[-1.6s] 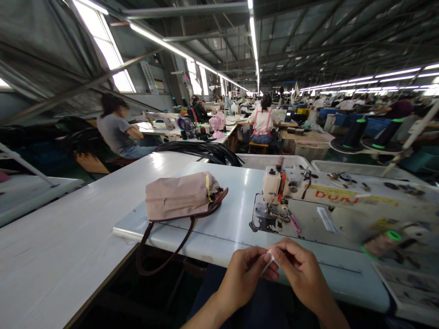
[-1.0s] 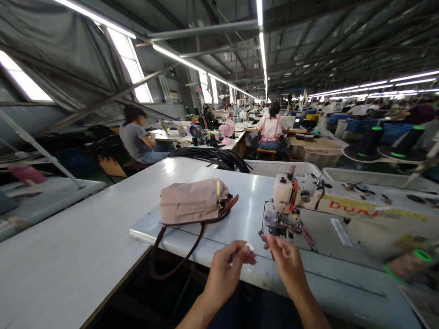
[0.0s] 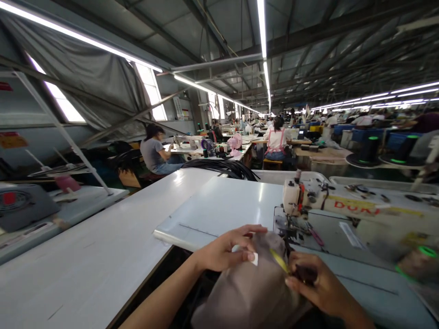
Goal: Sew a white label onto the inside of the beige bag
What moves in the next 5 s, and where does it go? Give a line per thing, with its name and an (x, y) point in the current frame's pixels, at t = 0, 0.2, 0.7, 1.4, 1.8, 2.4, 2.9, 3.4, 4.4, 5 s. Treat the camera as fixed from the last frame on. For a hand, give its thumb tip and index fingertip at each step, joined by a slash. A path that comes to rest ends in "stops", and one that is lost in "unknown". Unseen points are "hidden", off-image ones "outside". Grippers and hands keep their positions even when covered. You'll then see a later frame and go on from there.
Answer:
beige bag with brown handles: (250, 288) outside outside hidden hidden hidden outside outside outside outside
white fabric label: (253, 259) (270, 328) outside hidden hidden hidden outside outside outside outside
left hand: (257, 258)/(260, 266) outside/(280, 328) outside unknown
right hand: (286, 278)/(292, 281) (297, 321)/outside outside unknown

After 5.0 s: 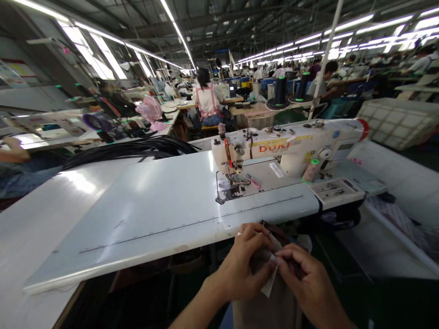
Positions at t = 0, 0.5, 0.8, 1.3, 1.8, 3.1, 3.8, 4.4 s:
beige bag with brown handles: (269, 300) (265, 289) (267, 288) (264, 288) (263, 284) (263, 282) (263, 284) (264, 288)
white fabric label: (270, 279) (267, 273) (266, 269) (267, 268) (274, 270) stops
left hand: (272, 266)/(276, 253) (271, 260)/(271, 254) (270, 257)/(269, 254) (275, 258)/(273, 254) (276, 257)/(275, 250) (277, 251)/(274, 249) (274, 251)/(275, 248) (271, 254)/(274, 253)
right hand: (277, 259)/(274, 264) (277, 253)/(274, 259) (280, 252)/(275, 255) (284, 264)/(277, 255) (282, 250)/(277, 249) (285, 262)/(277, 260) stops

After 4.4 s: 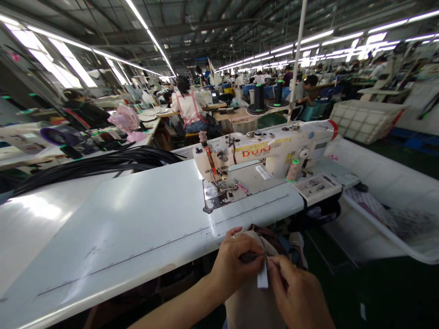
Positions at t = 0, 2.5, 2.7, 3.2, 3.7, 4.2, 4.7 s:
beige bag with brown handles: (255, 296) (257, 266) (261, 292) (263, 290) stops
sewing needle with thread: (267, 258) hidden hidden hidden (274, 224) (301, 194) (287, 216)
left hand: (260, 259)/(263, 257) (264, 261)/(267, 261) (265, 261)/(271, 258) (265, 257)/(269, 254) (267, 255)/(269, 252) (271, 254)/(268, 254) (270, 256)/(270, 252)
right hand: (272, 263)/(266, 266) (269, 248)/(269, 252) (268, 244)/(268, 253) (267, 241)/(268, 245) (275, 213)/(276, 221) (310, 196)/(317, 199) (293, 216)/(293, 216)

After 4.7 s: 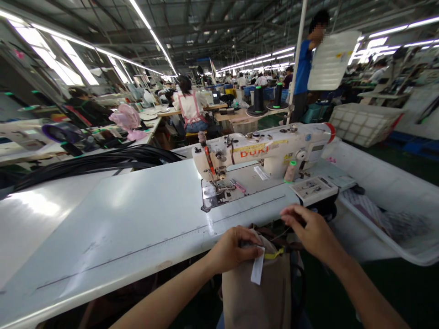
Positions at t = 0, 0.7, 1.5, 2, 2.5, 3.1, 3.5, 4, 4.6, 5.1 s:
sewing needle with thread: (281, 215) (267, 242) hidden hidden hidden hidden hidden hidden hidden hidden
right hand: (287, 215)/(287, 215) (272, 240)/(269, 246) (267, 240)/(267, 247) (269, 239)/(268, 244) (273, 240)/(269, 241) (269, 238)/(265, 242) (269, 239)/(267, 244) (267, 241)/(267, 246) (264, 242)/(266, 248) (265, 244)/(264, 248)

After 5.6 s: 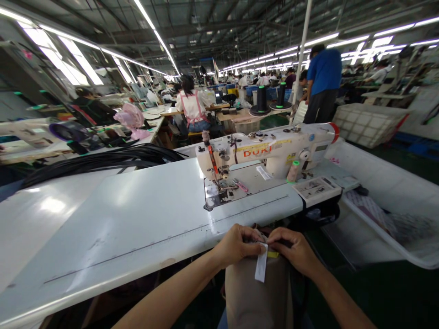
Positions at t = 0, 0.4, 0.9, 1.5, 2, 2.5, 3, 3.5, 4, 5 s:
right hand: (269, 244)/(267, 244) (268, 245)/(268, 250) (269, 244)/(267, 251) (269, 244)/(268, 252) (268, 244)/(268, 250) (270, 243)/(266, 248) (270, 243)/(265, 247) (270, 242)/(265, 245) (268, 244)/(266, 247) (266, 251)/(261, 252)

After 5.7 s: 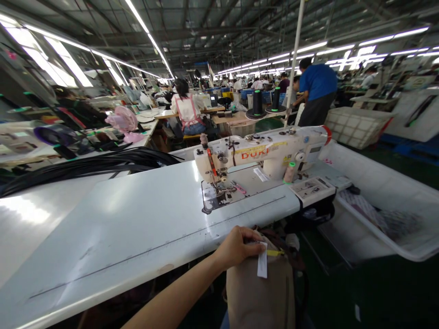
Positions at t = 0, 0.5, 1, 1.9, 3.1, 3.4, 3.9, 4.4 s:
sewing needle with thread: hidden (273, 252) (270, 251) (270, 251) (267, 239) (266, 238) (269, 234) (274, 223)

